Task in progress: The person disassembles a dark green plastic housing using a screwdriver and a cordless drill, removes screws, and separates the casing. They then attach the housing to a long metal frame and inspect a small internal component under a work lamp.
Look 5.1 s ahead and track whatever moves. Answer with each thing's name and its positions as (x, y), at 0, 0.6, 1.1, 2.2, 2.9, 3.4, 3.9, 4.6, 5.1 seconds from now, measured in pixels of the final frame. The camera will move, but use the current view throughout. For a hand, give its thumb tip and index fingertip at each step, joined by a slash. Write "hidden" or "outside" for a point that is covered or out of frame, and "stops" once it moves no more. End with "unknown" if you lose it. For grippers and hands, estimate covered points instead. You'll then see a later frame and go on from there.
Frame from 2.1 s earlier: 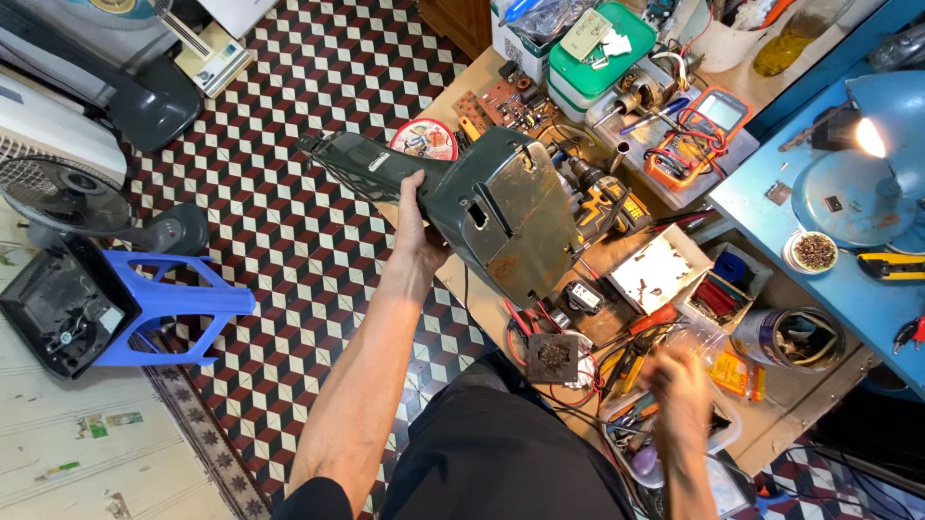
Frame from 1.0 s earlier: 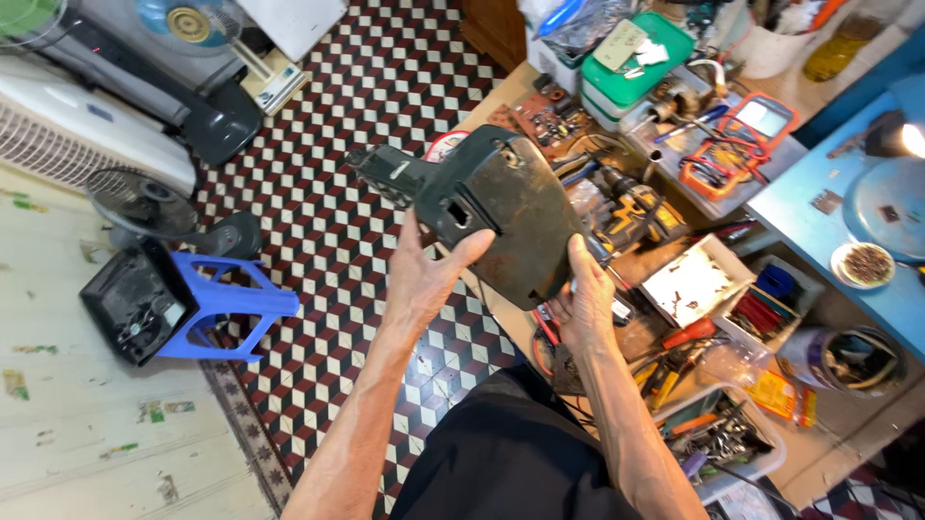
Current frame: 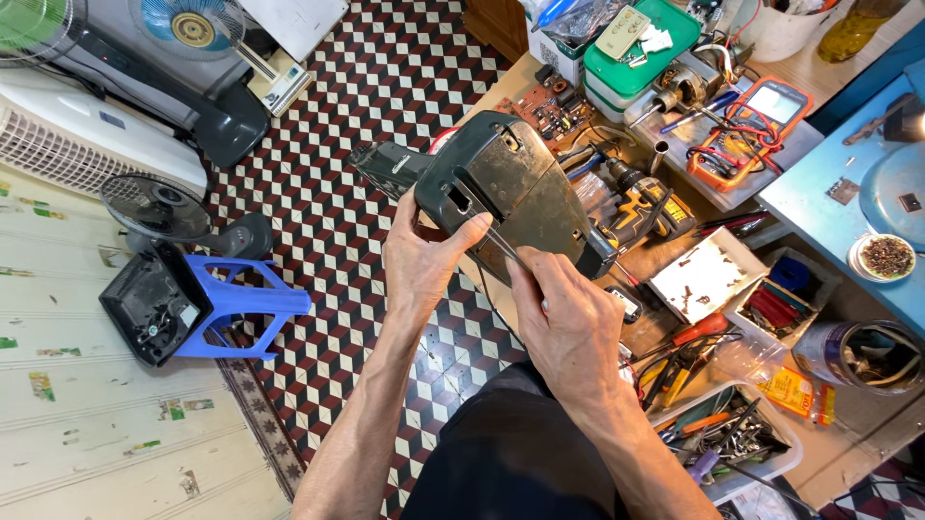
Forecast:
dark green plastic housing: (499, 195) (516, 193) (524, 190) (543, 200) (541, 194) (546, 196) (561, 220) (563, 202) (551, 221)
metal tweezers: (502, 243) (494, 219) (513, 230) (528, 234) (523, 216) (528, 230) (546, 247) (547, 240) (538, 260)
left hand: (485, 221)/(449, 183) (502, 227)/(459, 187) (516, 221)/(472, 183) (528, 232)/(484, 191) (521, 234)/(481, 189) (533, 233)/(492, 193) (554, 251)/(501, 210) (553, 253)/(506, 188) (497, 273)/(561, 150)
right hand: (510, 264)/(519, 257) (499, 247)/(512, 251) (519, 255)/(531, 265) (530, 260)/(543, 272) (520, 240)/(538, 248) (528, 258)/(541, 272) (545, 273)/(553, 285) (544, 266)/(548, 271) (535, 285)/(545, 285)

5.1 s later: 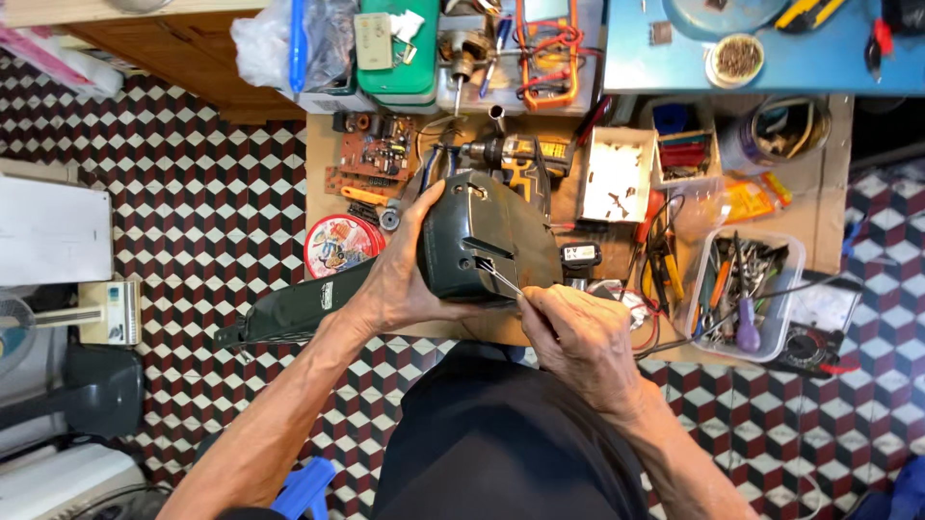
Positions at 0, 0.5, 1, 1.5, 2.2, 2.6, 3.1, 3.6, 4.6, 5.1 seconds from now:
dark green plastic housing: (484, 238) (501, 226) (518, 222) (512, 207) (480, 224) (481, 212) (465, 215) (420, 229) (407, 248) (413, 286)
metal tweezers: (506, 283) (526, 277) (555, 270) (585, 279) (593, 252) (592, 262) (589, 261) (552, 259) (710, 272) (770, 279)
left hand: (481, 316)/(438, 178) (508, 303)/(448, 183) (512, 300)/(455, 176) (510, 282)/(449, 164) (478, 307)/(392, 182) (458, 253)/(356, 169) (433, 245)/(337, 162) (371, 268)/(305, 205) (405, 288)/(348, 289) (390, 327)/(346, 321)
right hand: (522, 304)/(531, 299) (547, 299)/(554, 293) (587, 303)/(589, 282) (619, 305)/(601, 291) (581, 253)/(562, 246) (575, 266)/(556, 245) (581, 268)/(549, 261) (527, 272)/(525, 271) (710, 281)/(703, 284) (763, 287)/(755, 289)

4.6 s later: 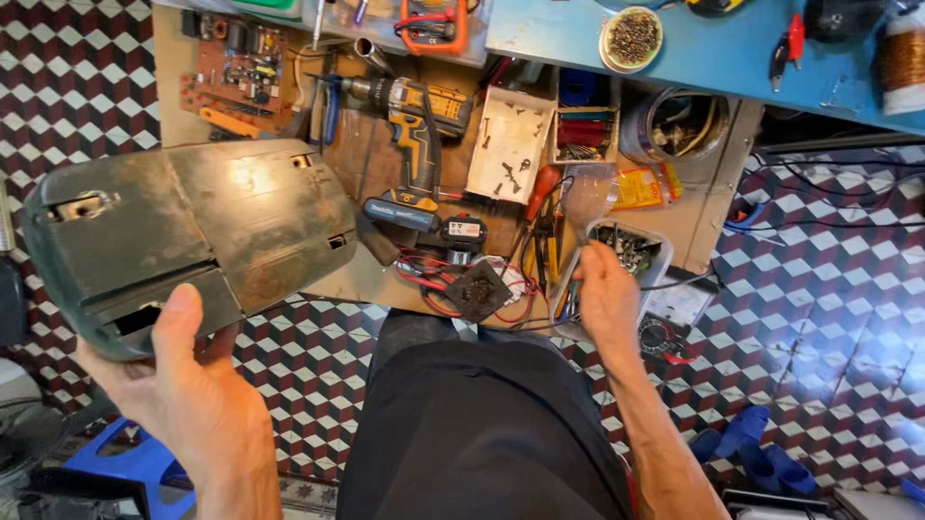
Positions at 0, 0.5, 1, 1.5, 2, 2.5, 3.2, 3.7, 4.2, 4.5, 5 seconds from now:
dark green plastic housing: (195, 238) (228, 274) (191, 332) (241, 365) (351, 359) (358, 340) (384, 332) (379, 363) (384, 370) (367, 380) (377, 396)
metal tweezers: (588, 240) (648, 241) (632, 235) (629, 277) hidden hidden hidden hidden hidden hidden hidden
left hand: (184, 298)/(106, 298) (185, 336)/(135, 323) (144, 412)/(129, 387) (201, 435)/(192, 404) (308, 412)/(284, 378) (310, 385)/(277, 363) (324, 390)/(293, 365) (317, 402)/(304, 375) (353, 397)/(333, 373) (374, 409)/(323, 385) (360, 439)/(336, 402)
right hand: (586, 251)/(581, 250) (640, 249)/(635, 249) (621, 252)/(630, 249) (612, 295)/(635, 273) (606, 262)/(607, 247) (592, 251)/(592, 244) (486, 291)/(466, 270) (454, 330)/(433, 302) (574, 284)/(570, 277) (602, 247)/(608, 240) (593, 206)/(602, 204)

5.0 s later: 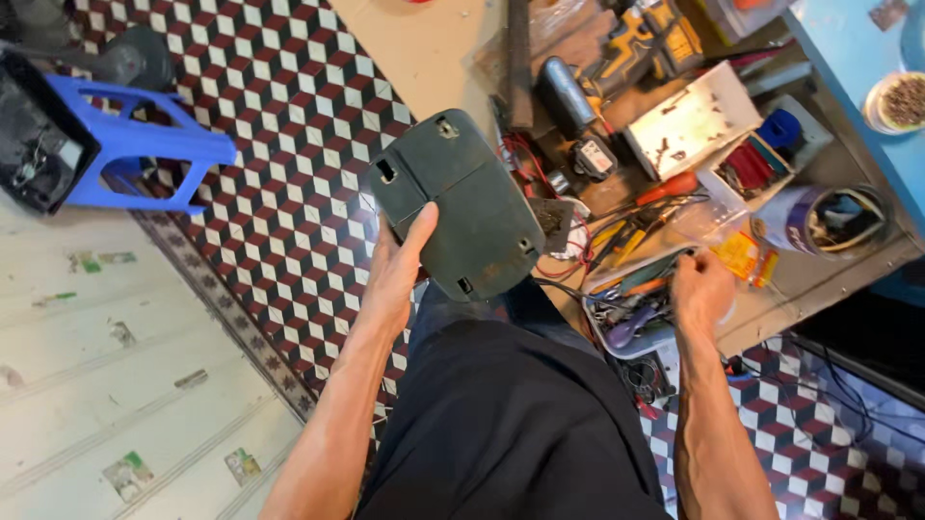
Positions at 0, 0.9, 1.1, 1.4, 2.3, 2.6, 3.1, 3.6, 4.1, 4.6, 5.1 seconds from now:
dark green plastic housing: (457, 205) (440, 195) (440, 195) (440, 193) (435, 192) (436, 192) (435, 191) (433, 188) (430, 188) (434, 202) (428, 198)
loop-handled metal screwdriver: hidden (534, 259) (498, 292) (494, 294) (509, 288) (512, 298) (508, 309) (514, 289) (503, 298) (466, 309) (478, 338)
left hand: (431, 213)/(410, 186) (420, 247)/(382, 201) (422, 244)/(384, 199) (421, 243)/(387, 198) (420, 243)/(384, 197) (421, 244)/(385, 198) (418, 243)/(384, 197) (419, 241)/(383, 198) (416, 242)/(384, 200) (417, 247)/(382, 204) (407, 245)/(382, 205)
right hand: (688, 254)/(691, 261) (544, 265)/(556, 254) (503, 290)/(515, 275) (499, 294)/(511, 279) (500, 286)/(485, 278) (476, 289)/(474, 279) (476, 290)/(473, 276) (479, 280)/(476, 267) (467, 287)/(463, 273) (443, 296)/(432, 282) (453, 309)/(436, 291)

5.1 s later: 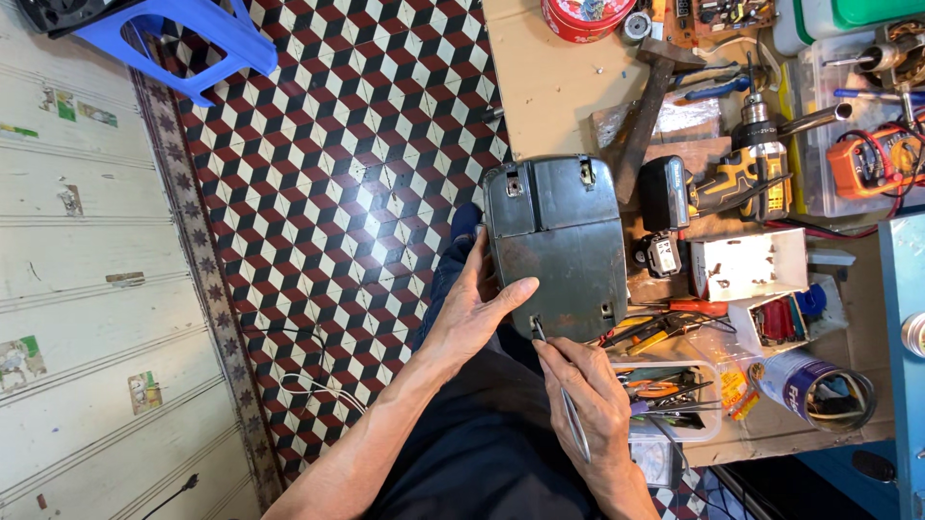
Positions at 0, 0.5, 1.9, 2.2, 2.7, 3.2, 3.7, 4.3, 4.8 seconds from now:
dark green plastic housing: (555, 246) (555, 247) (645, 244) (636, 260) (527, 299) (531, 293) (543, 243) (535, 238) (535, 231)
loop-handled metal screwdriver: (568, 402) (569, 406) (627, 403) (638, 419) (569, 399) (522, 385) (558, 384) (533, 354) (547, 384)
left hand: (530, 285)/(491, 226) (518, 256)/(467, 200) (761, 248)/(771, 247) (730, 56)/(737, 49) (574, 71)/(579, 48) (583, 44)/(580, 46) (475, 133)/(480, 135) (476, 153)/(493, 141) (487, 149)/(502, 135)
right hand: (544, 361)/(543, 340) (541, 365)/(543, 342) (602, 367)/(632, 346) (606, 382)/(629, 358) (529, 393)/(539, 372) (522, 415)/(532, 389) (537, 350)/(550, 327) (534, 375)/(540, 356) (536, 360)/(541, 342)

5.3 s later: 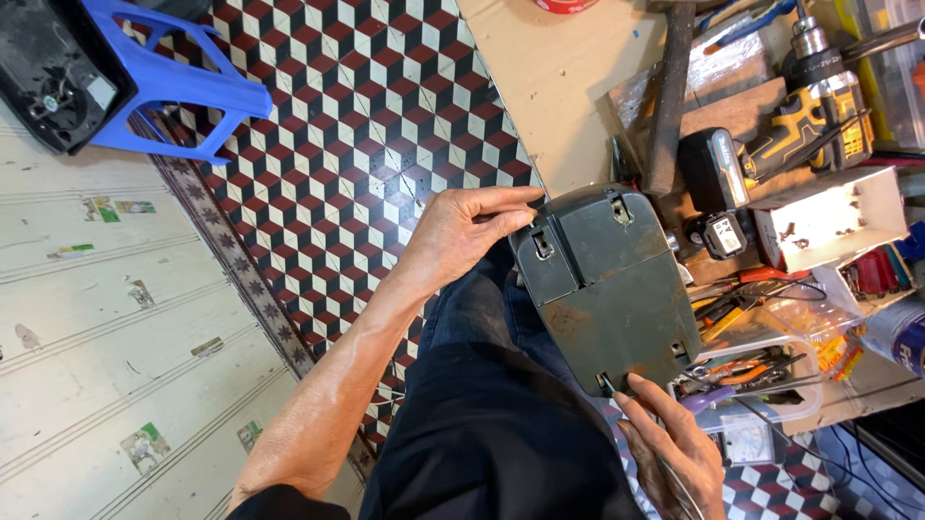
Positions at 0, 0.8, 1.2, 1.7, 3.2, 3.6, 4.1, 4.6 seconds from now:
dark green plastic housing: (604, 289) (611, 287) (610, 288) (615, 289) (611, 292) (613, 295) (620, 295) (622, 278)
loop-handled metal screwdriver: (658, 455) (651, 478) (644, 478) (645, 484) (619, 443) (637, 460) (664, 484) (668, 485)
left hand: (528, 216)/(539, 197) (533, 223)/(545, 188) (532, 216)/(537, 177) (529, 226)/(541, 189) (532, 257)/(543, 230) (523, 237)/(539, 224) (534, 245)/(545, 229) (534, 214)/(535, 209)

